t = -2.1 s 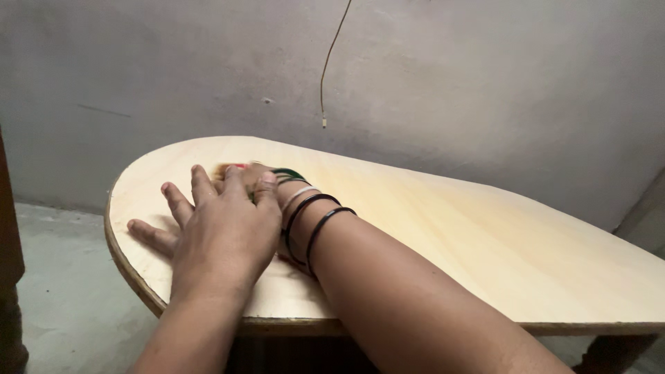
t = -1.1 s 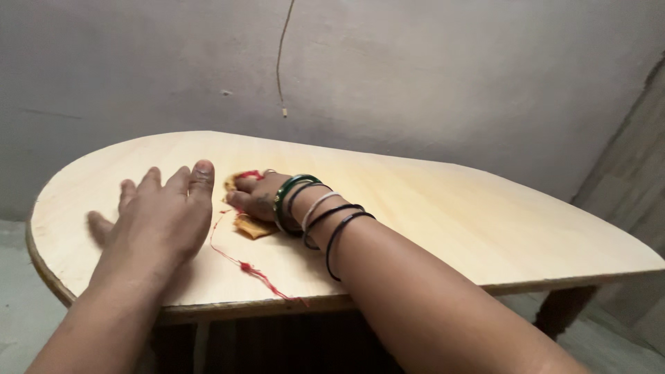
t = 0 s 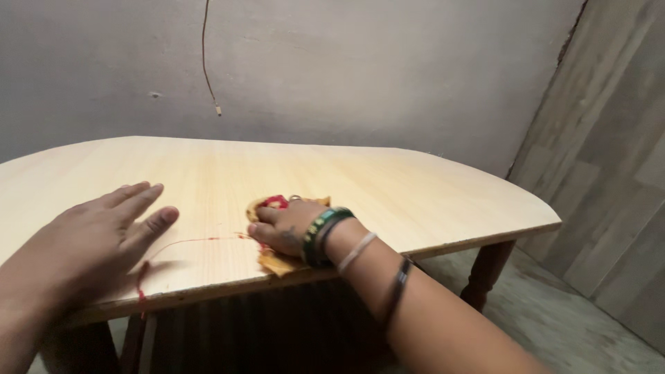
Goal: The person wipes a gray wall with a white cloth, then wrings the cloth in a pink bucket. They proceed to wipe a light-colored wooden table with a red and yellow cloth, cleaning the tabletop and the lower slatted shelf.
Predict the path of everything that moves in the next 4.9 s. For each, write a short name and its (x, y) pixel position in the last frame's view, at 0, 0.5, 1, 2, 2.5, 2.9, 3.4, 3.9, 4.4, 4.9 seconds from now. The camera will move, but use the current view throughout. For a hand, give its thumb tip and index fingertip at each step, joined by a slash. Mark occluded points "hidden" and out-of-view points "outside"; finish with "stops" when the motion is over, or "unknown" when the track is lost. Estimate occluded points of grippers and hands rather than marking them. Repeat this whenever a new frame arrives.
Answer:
red and yellow cloth: (275, 223) (287, 268) (289, 271) outside outside outside outside outside outside outside
left hand: (169, 215)/(152, 189) (260, 215)/(237, 201) (293, 233)/(278, 203) outside outside outside outside outside outside outside
right hand: (248, 230)/(256, 214) (265, 249)/(264, 240) (275, 279)/(273, 259) outside outside outside outside outside outside outside

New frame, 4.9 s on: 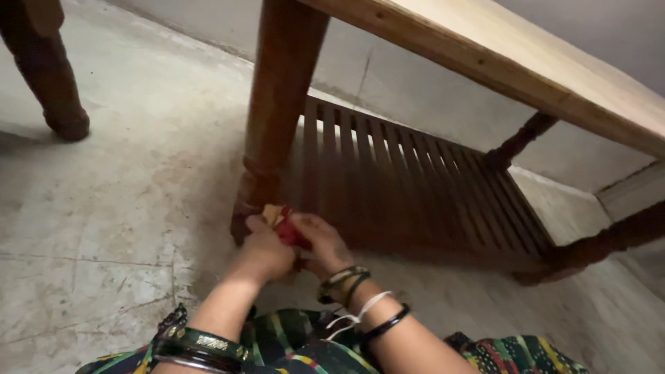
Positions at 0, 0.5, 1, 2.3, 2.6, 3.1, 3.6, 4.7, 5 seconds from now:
red and yellow cloth: (283, 223) (297, 203) (355, 229) outside outside outside (651, 79) (641, 81) outside
left hand: (293, 248)/(259, 224) (285, 241)/(284, 219) (327, 268)/(326, 231) outside outside/(637, 40) (607, 127)/(584, 77) (615, 126)/(584, 114) (637, 121)/(600, 101) (635, 119)/(596, 104)
right hand: (300, 223)/(293, 220) (306, 227)/(287, 204) (374, 243)/(365, 220) outside (655, 114)/(644, 113) outside (652, 92)/(650, 78) (650, 95)/(643, 85) outside

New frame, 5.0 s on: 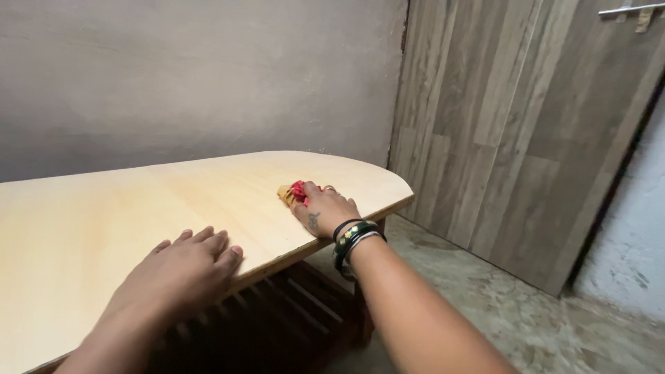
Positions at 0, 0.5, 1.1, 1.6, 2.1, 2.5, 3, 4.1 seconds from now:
red and yellow cloth: (295, 193) (219, 206) (140, 246) outside (33, 249) outside outside outside
left hand: (233, 251)/(221, 239) (192, 246)/(195, 199) (113, 264)/(93, 238) outside outside outside outside outside
right hand: (292, 206)/(307, 185) (200, 232)/(209, 205) (133, 280)/(143, 237) outside (25, 279)/(67, 244) outside outside/(14, 244) outside

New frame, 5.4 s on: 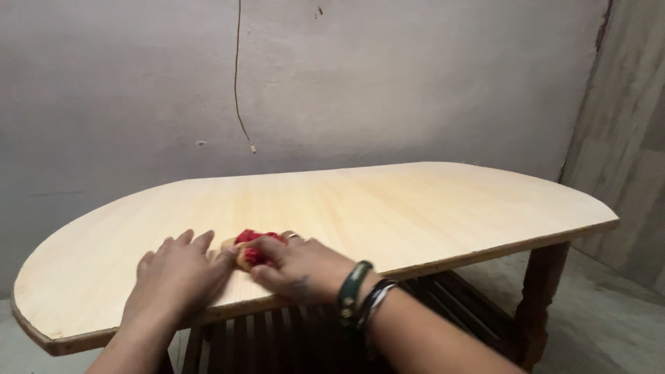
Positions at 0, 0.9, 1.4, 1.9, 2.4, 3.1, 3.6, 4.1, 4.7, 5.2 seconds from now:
red and yellow cloth: (250, 248) (271, 259) (386, 260) (509, 261) (540, 250) (559, 223) (532, 220) (464, 238) (239, 256) (98, 267)
left hand: (232, 248)/(210, 235) (247, 245)/(231, 229) (338, 300)/(321, 293) (463, 285)/(448, 250) (457, 281)/(445, 244) (471, 278)/(450, 246) (458, 282)/(479, 234) (448, 259)/(418, 220) (234, 275)/(221, 258) (72, 264)/(76, 261)
right hand: (256, 267)/(262, 252) (273, 280)/(274, 268) (385, 297)/(382, 259) (497, 287)/(516, 262) (527, 263)/(543, 251) (553, 226)/(570, 220) (532, 221)/(534, 221) (471, 248)/(471, 237) (242, 273)/(244, 256) (90, 341)/(82, 278)

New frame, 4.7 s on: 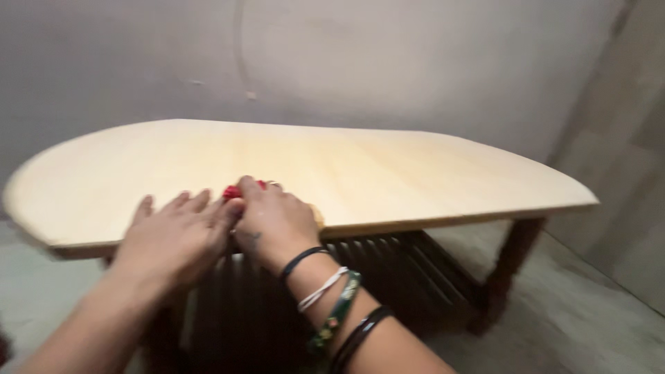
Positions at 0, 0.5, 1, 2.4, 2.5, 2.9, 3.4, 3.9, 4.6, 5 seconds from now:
red and yellow cloth: (239, 193) (104, 189) (115, 199) (149, 180) (154, 183) (221, 178) (249, 174) (234, 186) (263, 186) (263, 171)
left hand: (234, 210)/(220, 195) (81, 181)/(82, 182) (101, 185)/(91, 198) (110, 200)/(98, 192) (115, 200)/(102, 194) (215, 177)/(194, 157) (226, 185)/(214, 190) (227, 187)/(221, 188) (225, 195)/(215, 194) (225, 195)/(216, 191)
right hand: (242, 209)/(244, 194) (99, 253)/(89, 198) (114, 219)/(123, 195) (146, 190)/(163, 180) (153, 195)/(170, 183) (222, 192)/(233, 176) (247, 183)/(262, 176) (236, 215)/(242, 192) (264, 196)/(268, 186) (266, 180)/(271, 172)

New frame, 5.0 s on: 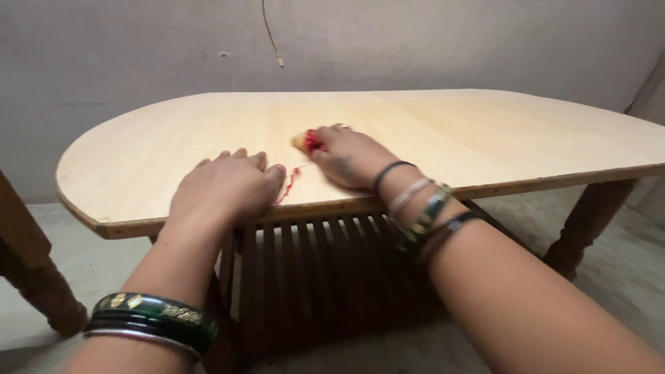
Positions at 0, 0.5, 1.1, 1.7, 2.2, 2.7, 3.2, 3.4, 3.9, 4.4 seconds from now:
red and yellow cloth: (309, 141) (281, 158) (347, 151) (313, 145) (273, 159) (335, 150) (289, 147) (332, 144) (284, 158) (341, 159)
right hand: (314, 151)/(317, 142) (287, 170)/(287, 161) (356, 159)/(357, 147) (320, 153)/(321, 142) (282, 173)/(280, 161) (337, 161)/(342, 150) (292, 157)/(292, 143) (338, 153)/(340, 144) (289, 168)/(291, 158) (341, 168)/(346, 166)

